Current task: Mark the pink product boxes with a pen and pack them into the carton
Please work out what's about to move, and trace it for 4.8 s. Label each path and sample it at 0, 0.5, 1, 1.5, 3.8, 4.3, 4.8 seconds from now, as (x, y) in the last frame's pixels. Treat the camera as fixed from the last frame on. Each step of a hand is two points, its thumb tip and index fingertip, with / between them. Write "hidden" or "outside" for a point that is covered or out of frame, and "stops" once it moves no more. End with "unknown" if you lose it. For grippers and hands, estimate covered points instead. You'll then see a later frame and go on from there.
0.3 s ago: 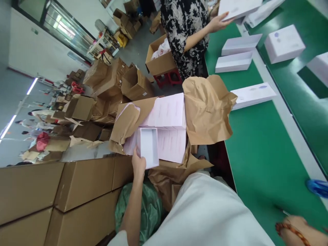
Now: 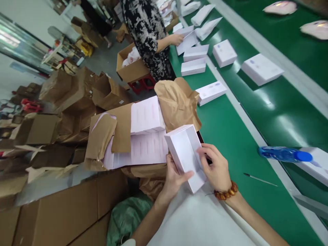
clear ballpoint pen: (260, 180) (260, 180) (260, 180) (260, 180) (260, 177) (273, 202) outside
pink product box: (187, 157) (209, 159) (218, 155) (223, 160) hidden (229, 182) (230, 187)
left hand: (186, 167)/(175, 154) (221, 194)/(213, 169) (214, 187)/(216, 157) (219, 200)/(221, 164) unknown
right hand: (202, 154)/(202, 150) (224, 152)/(220, 156) (214, 162)/(223, 148) (210, 171)/(228, 154) (280, 172)/(272, 176) unknown

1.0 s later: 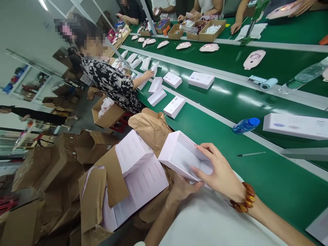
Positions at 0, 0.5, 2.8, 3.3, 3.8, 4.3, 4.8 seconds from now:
clear ballpoint pen: (252, 154) (252, 154) (247, 153) (261, 168) (294, 203) (309, 220) (308, 219)
pink product box: (186, 159) (190, 160) hidden (204, 177) (205, 180) (207, 184) (207, 183)
left hand: (205, 187)/(195, 159) (211, 197)/(201, 162) unknown
right hand: (191, 165)/(192, 149) (194, 174)/(197, 152) (244, 143)/(244, 149) unknown

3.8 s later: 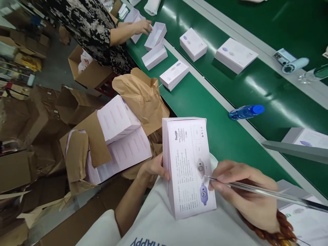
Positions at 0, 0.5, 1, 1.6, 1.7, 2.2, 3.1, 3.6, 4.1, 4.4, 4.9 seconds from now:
clear ballpoint pen: (261, 192) (265, 203) (265, 203) (265, 205) (265, 204) (269, 205) hidden hidden hidden (232, 151) (232, 151)
pink product box: (186, 164) (187, 168) (187, 168) (187, 168) (187, 168) (188, 169) (189, 104) (181, 86) stops
pink product box: hidden hidden hidden hidden hidden hidden (103, 173) (103, 173) (104, 176) (149, 158) (167, 153)
right hand: (214, 180)/(221, 185) (212, 171)/(224, 194) (212, 169)/(221, 196) (211, 170)/(223, 195) (211, 170)/(222, 195) (224, 174)/(221, 184) (190, 107)/(192, 109) unknown

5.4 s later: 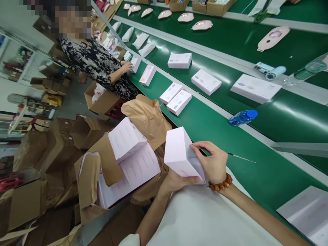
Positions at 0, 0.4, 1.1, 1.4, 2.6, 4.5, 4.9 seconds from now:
clear ballpoint pen: (242, 158) (242, 158) (242, 158) (242, 158) (242, 158) (239, 151) (272, 191)
pink product box: (184, 155) (183, 152) (187, 148) (188, 148) (194, 156) (191, 171) (192, 175)
left hand: (200, 181)/(188, 155) (192, 171)/(186, 148) (194, 171)/(176, 146) (194, 173)/(181, 142) (161, 140)/(172, 134) (173, 169)/(186, 155) (180, 178)/(186, 166)
right hand: (193, 144)/(192, 148) (190, 155)/(193, 143) (189, 165)/(198, 143) (192, 161)/(201, 145) (204, 168)/(199, 145) (224, 141)/(233, 149) (220, 178)/(230, 183)

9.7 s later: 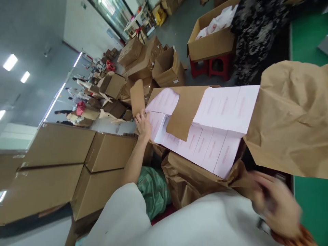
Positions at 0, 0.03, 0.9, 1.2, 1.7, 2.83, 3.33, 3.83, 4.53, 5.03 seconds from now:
clear ballpoint pen: (248, 188) (246, 187) (157, 125) (157, 125) (156, 126) (160, 130) (166, 139) (209, 163) outside outside
pink product box: hidden hidden hidden hidden hidden (163, 138) (165, 131) (197, 146) outside outside
pair of pink product boxes: (155, 126) (155, 126) (155, 126) (155, 126) (155, 126) (155, 126) (153, 129) (180, 141) (229, 165) (229, 165)
brown wrapping paper: (138, 99) (137, 100) (131, 126) (132, 129) (131, 134) (135, 143) (136, 138) (136, 138) hidden hidden
left hand: (149, 121)/(148, 113) (147, 121)/(144, 112) (135, 126)/(136, 123) (135, 127)/(135, 123) (141, 121)/(143, 123) (138, 129)/(139, 126) (147, 128)/(148, 128) (176, 138)/(175, 131) outside unknown

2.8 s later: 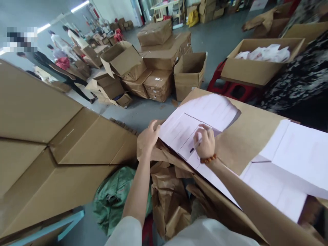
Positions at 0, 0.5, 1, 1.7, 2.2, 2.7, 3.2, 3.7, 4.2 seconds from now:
clear ballpoint pen: (197, 144) (201, 159) (281, 223) outside outside stops
pink product box: (197, 156) (203, 148) (253, 187) outside hidden hidden hidden hidden hidden
pair of pink product boxes: (179, 134) (186, 138) (235, 173) outside stops
brown wrapping paper: (148, 147) (150, 139) (150, 139) hidden hidden hidden hidden hidden hidden
left hand: (157, 129)/(158, 124) (175, 133)/(173, 133) (220, 163)/(212, 151) outside unknown
right hand: (194, 135)/(192, 132) (197, 152)/(207, 140) (275, 207)/(276, 194) outside unknown

